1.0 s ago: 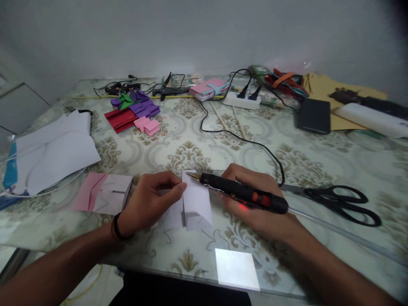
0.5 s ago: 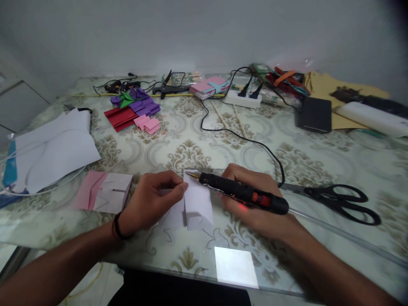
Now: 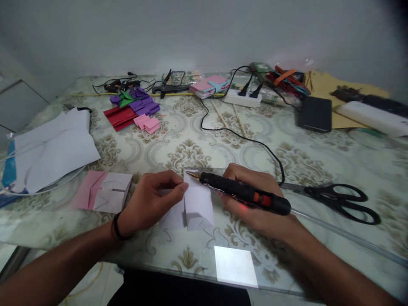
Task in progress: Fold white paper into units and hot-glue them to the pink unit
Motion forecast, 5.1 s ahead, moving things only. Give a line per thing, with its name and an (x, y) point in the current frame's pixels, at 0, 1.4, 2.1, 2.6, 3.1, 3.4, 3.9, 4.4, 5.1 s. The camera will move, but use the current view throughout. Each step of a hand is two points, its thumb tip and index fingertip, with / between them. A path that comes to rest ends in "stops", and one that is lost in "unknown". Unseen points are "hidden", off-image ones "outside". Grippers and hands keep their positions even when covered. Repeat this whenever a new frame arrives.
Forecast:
folded white paper unit: (189, 203) (182, 194) (179, 188) (179, 187) (184, 191) stops
left hand: (186, 184)/(182, 195) (179, 176)/(174, 187) (173, 171)/(168, 181) (169, 168)/(168, 181) (175, 173)/(175, 185) (178, 175)/(177, 186) stops
right hand: (224, 194)/(236, 199) (227, 191)/(242, 197) (227, 189)/(242, 196) (225, 190)/(238, 197) (217, 194)/(230, 201) (215, 195)/(228, 202) (217, 195)/(231, 202) (222, 190)/(240, 198) (224, 189)/(241, 197)

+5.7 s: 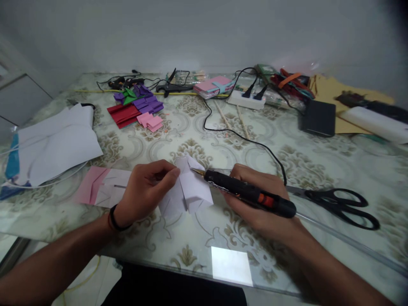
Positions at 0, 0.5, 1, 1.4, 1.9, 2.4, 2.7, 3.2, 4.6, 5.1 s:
black hot glue gun: (247, 191) (249, 191) (248, 190) (247, 188) (244, 177) (215, 176) (217, 172) stops
folded white paper unit: (185, 190) (185, 188) (184, 187) (183, 185) (182, 181) (186, 187) (191, 195) (197, 198) (197, 200) (198, 204)
left hand: (178, 170)/(177, 181) (177, 170)/(175, 181) (175, 170)/(174, 181) (174, 167)/(174, 177) (173, 165)/(172, 175) (179, 169)/(177, 180) (187, 176)/(182, 186) (190, 183)/(193, 168) (195, 193)/(194, 202) (198, 194)/(198, 201)
right hand: (225, 190)/(242, 198) (225, 189)/(243, 198) (227, 190)/(243, 198) (226, 188)/(239, 195) (227, 177)/(237, 183) (225, 180)/(216, 170) (211, 186)/(206, 179) (217, 182)/(211, 172) (201, 193)/(200, 184) (201, 192)/(204, 202)

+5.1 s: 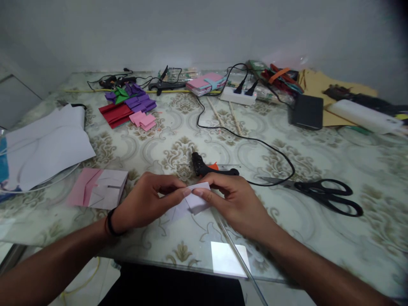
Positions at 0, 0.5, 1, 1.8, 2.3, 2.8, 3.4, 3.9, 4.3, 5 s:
left hand: (189, 191)/(191, 198) (190, 195)/(189, 202) (190, 196)/(188, 202) (190, 193)/(174, 208) (188, 201)/(175, 210) (190, 193)/(183, 204) (189, 197)/(181, 205) (184, 188)/(172, 203) (188, 200)/(173, 211) (189, 193)/(184, 206)
right hand: (192, 188)/(196, 198) (192, 190)/(193, 197) (194, 188)/(193, 197) (190, 189)/(199, 199) (189, 195)/(189, 202) (189, 197)/(187, 202) (196, 189)/(200, 194) (198, 182)/(208, 197) (197, 184)/(205, 198) (199, 186)/(204, 196)

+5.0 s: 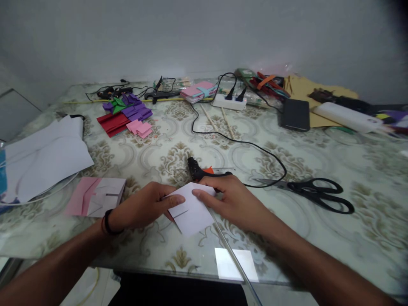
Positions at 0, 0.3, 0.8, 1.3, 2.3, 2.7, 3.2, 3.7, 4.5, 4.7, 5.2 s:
black hot glue gun: (199, 173) (199, 173) (199, 173) (203, 177) (226, 166) (214, 182) (214, 184) (214, 184) (216, 183) (217, 183) (220, 181)
folded white paper unit: (189, 208) (191, 201) (187, 203) (163, 183) (165, 184) (166, 186) (166, 188) (166, 188) (164, 184) (161, 183) (158, 179)
left hand: (185, 198)/(182, 212) (182, 188)/(178, 210) (183, 199)/(175, 209) (166, 175)/(172, 175) (170, 180)/(173, 166) (170, 183)/(176, 186) (171, 184)/(178, 192) (171, 183)/(178, 188) (167, 178)/(174, 168) (165, 176)/(173, 165) (161, 172)/(171, 169)
right hand: (195, 191)/(200, 201) (198, 183)/(208, 197) (199, 181)/(207, 198) (211, 186)/(200, 172) (211, 171)/(216, 174) (203, 186)/(209, 193) (204, 184)/(218, 195) (205, 184)/(220, 196) (207, 184)/(222, 194) (207, 184)/(221, 194) (210, 183)/(224, 193)

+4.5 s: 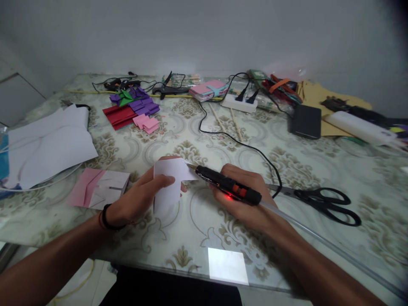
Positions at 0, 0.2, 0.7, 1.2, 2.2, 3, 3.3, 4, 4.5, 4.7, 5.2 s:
black hot glue gun: (226, 184) (227, 184) (230, 183) (230, 183) (229, 184) (217, 191) (220, 188) (226, 184) (223, 188) stops
folded white paper unit: (170, 181) (168, 180) (165, 176) (163, 174) (163, 174) (166, 176) (166, 176) (166, 176) (164, 174) (164, 174) (166, 177)
left hand: (174, 175)/(180, 166) (173, 173)/(180, 163) (169, 169)/(178, 167) (170, 167)/(178, 165) (167, 166)/(177, 166) (170, 170)/(179, 172) (170, 170)/(178, 176) (169, 169)/(179, 175) (168, 167)/(178, 175) (167, 167)/(177, 175) (170, 170)/(179, 174)
right hand: (215, 185)/(231, 196) (215, 184)/(230, 195) (218, 184)/(233, 195) (218, 183)/(233, 195) (214, 184)/(223, 192) (207, 194)/(218, 204) (209, 190)/(225, 201) (213, 185)/(229, 196) (213, 188)/(228, 200) (213, 189)/(228, 201) (211, 189)/(220, 196)

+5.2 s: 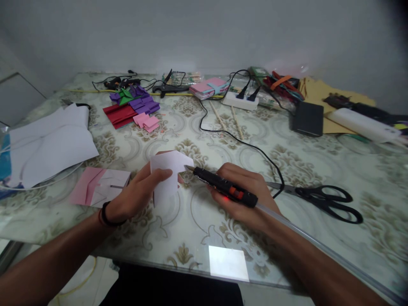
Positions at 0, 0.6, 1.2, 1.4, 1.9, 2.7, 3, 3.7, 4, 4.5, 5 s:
black hot glue gun: (222, 186) (222, 185) (221, 185) (220, 184) (227, 183) (225, 170) (219, 169) stops
folded white paper unit: (167, 175) (171, 180) (170, 179) (170, 178) (168, 177) (164, 172) (169, 177) (182, 201) (183, 206) (186, 209) (186, 205)
left hand: (171, 169)/(179, 173) (179, 175)/(185, 160) (177, 174)/(185, 160) (177, 173)/(186, 159) (174, 171)/(179, 161) (165, 160)/(178, 170) (169, 165)/(183, 172) (182, 184)/(190, 187) (183, 186)/(183, 199) (196, 196)/(187, 203) (194, 193)/(184, 199)
right hand: (212, 187)/(221, 194) (211, 186)/(225, 196) (212, 188)/(227, 198) (211, 188)/(225, 196) (213, 185)/(228, 195) (225, 176)/(223, 175) (230, 175)/(219, 164) (203, 191)/(214, 188) (195, 205)/(202, 194) (187, 209)/(195, 204) (191, 197)/(200, 203)

